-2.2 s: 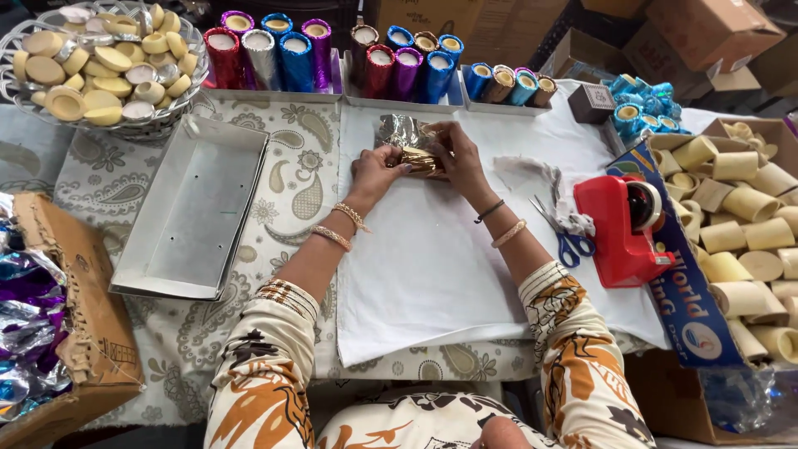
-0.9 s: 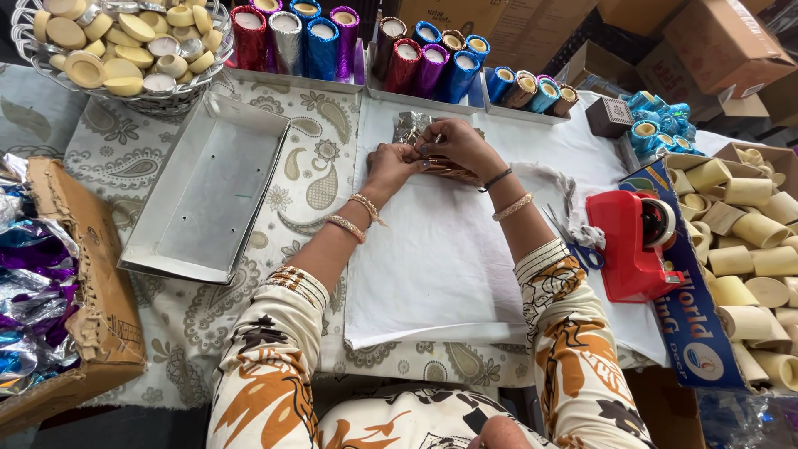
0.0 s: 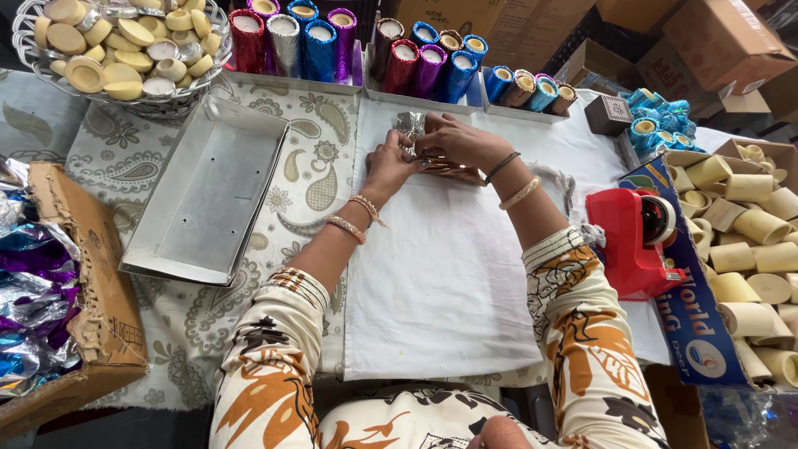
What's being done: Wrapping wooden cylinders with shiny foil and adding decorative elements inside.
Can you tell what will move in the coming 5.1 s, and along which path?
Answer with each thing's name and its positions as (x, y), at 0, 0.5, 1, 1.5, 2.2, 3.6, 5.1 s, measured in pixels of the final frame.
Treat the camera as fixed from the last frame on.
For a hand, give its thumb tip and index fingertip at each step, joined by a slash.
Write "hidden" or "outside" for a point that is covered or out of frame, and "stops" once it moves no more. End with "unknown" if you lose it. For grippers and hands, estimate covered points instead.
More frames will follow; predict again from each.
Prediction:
wooden cylinder in shiny copper foil: (439, 165) (443, 160) (444, 156) (440, 154) (445, 159) (455, 161) (448, 162)
left hand: (424, 166)/(409, 144) (429, 165)/(415, 149) (428, 153)/(422, 156) (417, 140)/(417, 151) (402, 134)/(403, 126) (439, 152)/(442, 146) (438, 154)/(442, 152)
right hand: (439, 163)/(412, 152) (432, 142)/(424, 131) (463, 166)/(462, 150) (469, 158)/(466, 149) (458, 185)/(459, 150) (464, 174)/(485, 121) (460, 184)/(450, 167)

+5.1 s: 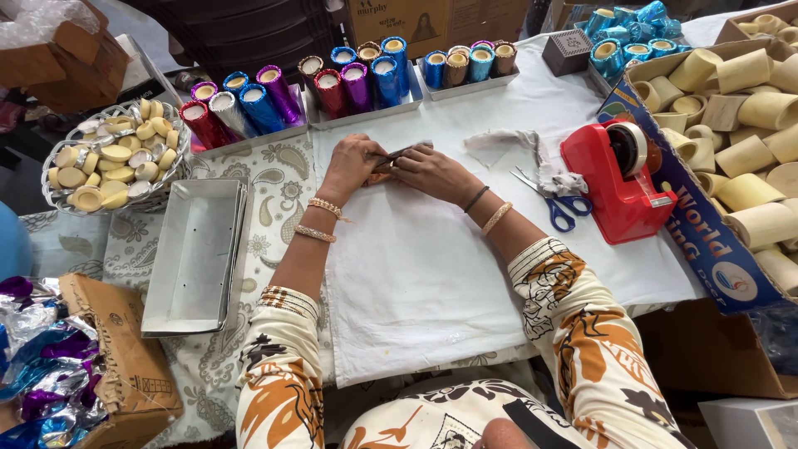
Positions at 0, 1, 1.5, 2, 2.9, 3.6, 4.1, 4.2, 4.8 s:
left hand: (380, 158)/(383, 154) (376, 167)/(383, 161) (378, 170)/(381, 163) (369, 180)/(375, 171) (389, 166)/(385, 135) (394, 173)/(375, 118) (379, 174)/(369, 135) (379, 173)/(370, 139) (379, 173)/(371, 147)
right hand: (402, 179)/(386, 167) (393, 169)/(388, 152) (396, 170)/(396, 160) (397, 170)/(396, 159) (399, 170)/(395, 162) (422, 162)/(429, 154) (410, 164)/(401, 148) (414, 160)/(405, 154) (417, 167)/(413, 159)

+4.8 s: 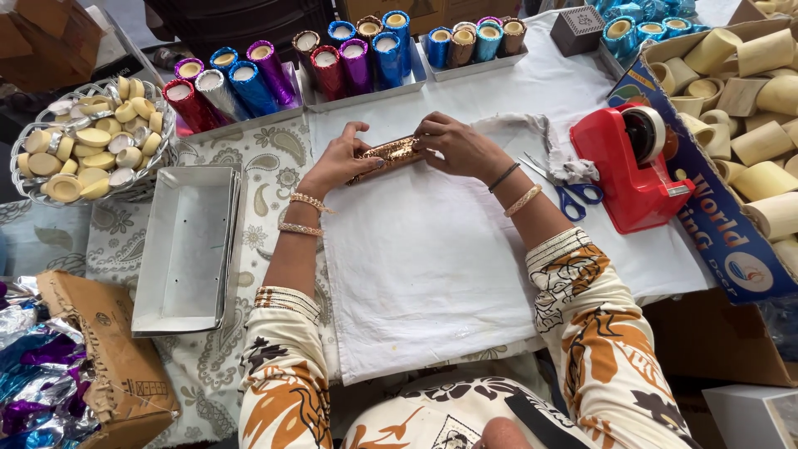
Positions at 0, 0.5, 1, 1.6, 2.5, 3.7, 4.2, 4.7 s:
left hand: (380, 162)/(371, 134) (379, 164)/(368, 130) (367, 150)/(368, 138) (371, 148)/(369, 148) (375, 140)/(370, 140) (373, 181)/(369, 170) (381, 162)/(380, 131) (380, 172)/(374, 124)
right hand: (421, 156)/(416, 148) (413, 163)/(389, 152) (413, 164)/(388, 159) (408, 167)/(384, 167) (402, 164)/(384, 162) (403, 161)/(381, 161) (417, 126)/(413, 116) (406, 161)/(401, 151)

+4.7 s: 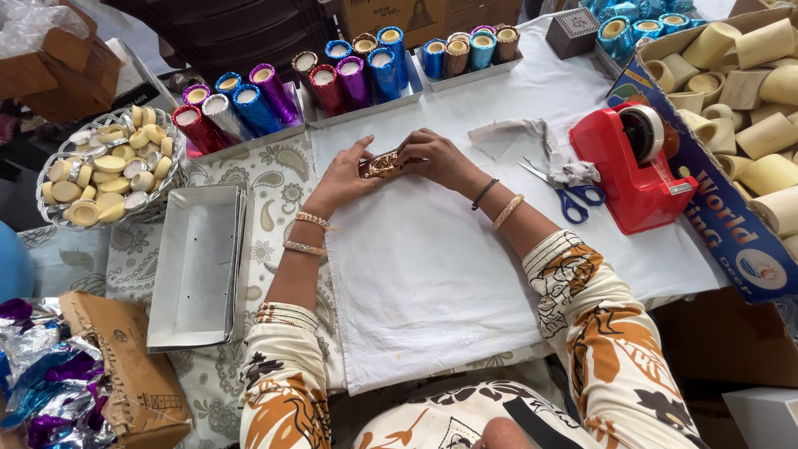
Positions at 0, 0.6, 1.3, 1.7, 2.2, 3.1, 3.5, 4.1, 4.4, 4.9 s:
wooden cylinder in shiny copper foil: (385, 163) (381, 167) (373, 177) (371, 179) (374, 179) (398, 166) (408, 168) stops
left hand: (379, 183)/(371, 137) (386, 188)/(380, 140) (371, 157)/(370, 156) (372, 161)/(371, 161) (380, 177)/(378, 154) (386, 173)/(381, 153) (394, 166)/(386, 161) (392, 165)/(381, 165) (392, 166)/(391, 161) (394, 168)/(396, 162)
right hand: (404, 171)/(398, 162) (399, 182)/(383, 175) (396, 182)/(383, 174) (396, 184)/(383, 177) (401, 176)/(389, 159) (414, 174)/(401, 156) (420, 156)/(418, 151) (422, 159)/(427, 152) (418, 152)/(420, 148) (425, 162)/(425, 157)

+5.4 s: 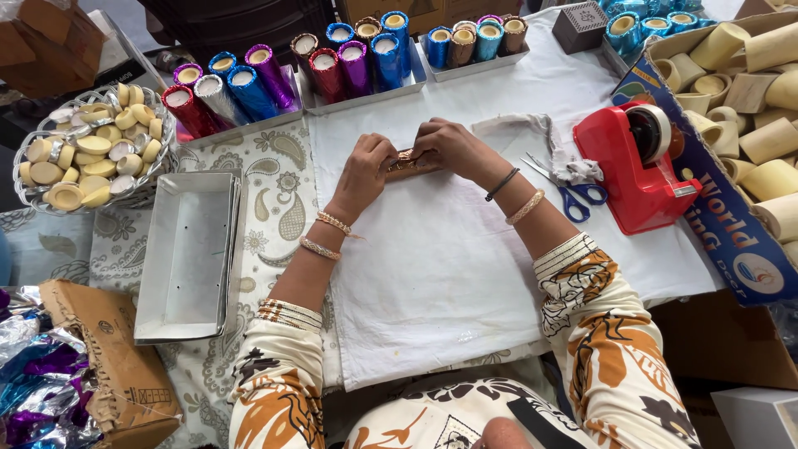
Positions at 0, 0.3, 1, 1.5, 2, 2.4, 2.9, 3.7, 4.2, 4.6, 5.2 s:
left hand: (390, 157)/(391, 155) (397, 165)/(399, 143) (400, 166)/(401, 135) (402, 174)/(404, 139) (401, 169)/(401, 135) (399, 161)/(389, 134) (384, 153)/(389, 140) (395, 164)/(405, 153) stops
right hand: (422, 161)/(414, 155) (418, 159)/(420, 157) (410, 159)/(406, 149) (411, 167)/(407, 164) (411, 160)/(407, 155) (410, 154)/(403, 146) (406, 155)/(401, 150) (409, 148)/(407, 145) (440, 163)/(453, 151) (449, 154)/(452, 147) (437, 143)/(436, 139)

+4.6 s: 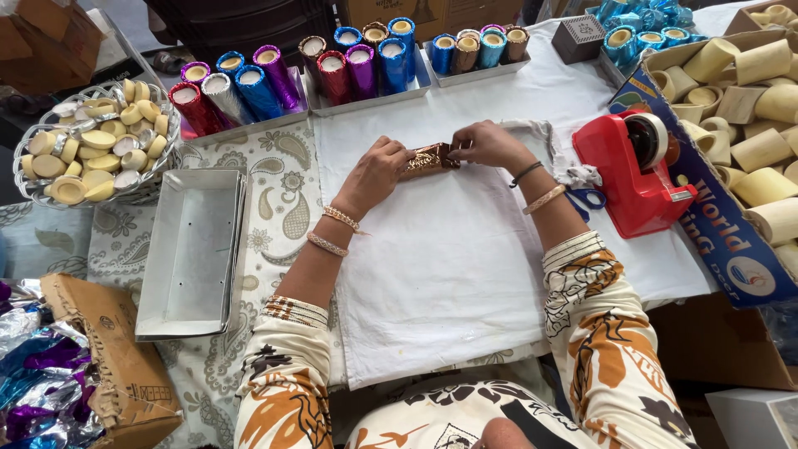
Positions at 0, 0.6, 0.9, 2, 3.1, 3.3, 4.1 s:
right hand: (454, 156)/(456, 149) (445, 143)/(444, 140) (422, 182)/(417, 171) (419, 184)/(413, 175) (425, 189)/(406, 180) (424, 189)/(421, 185) (411, 146)/(411, 133)

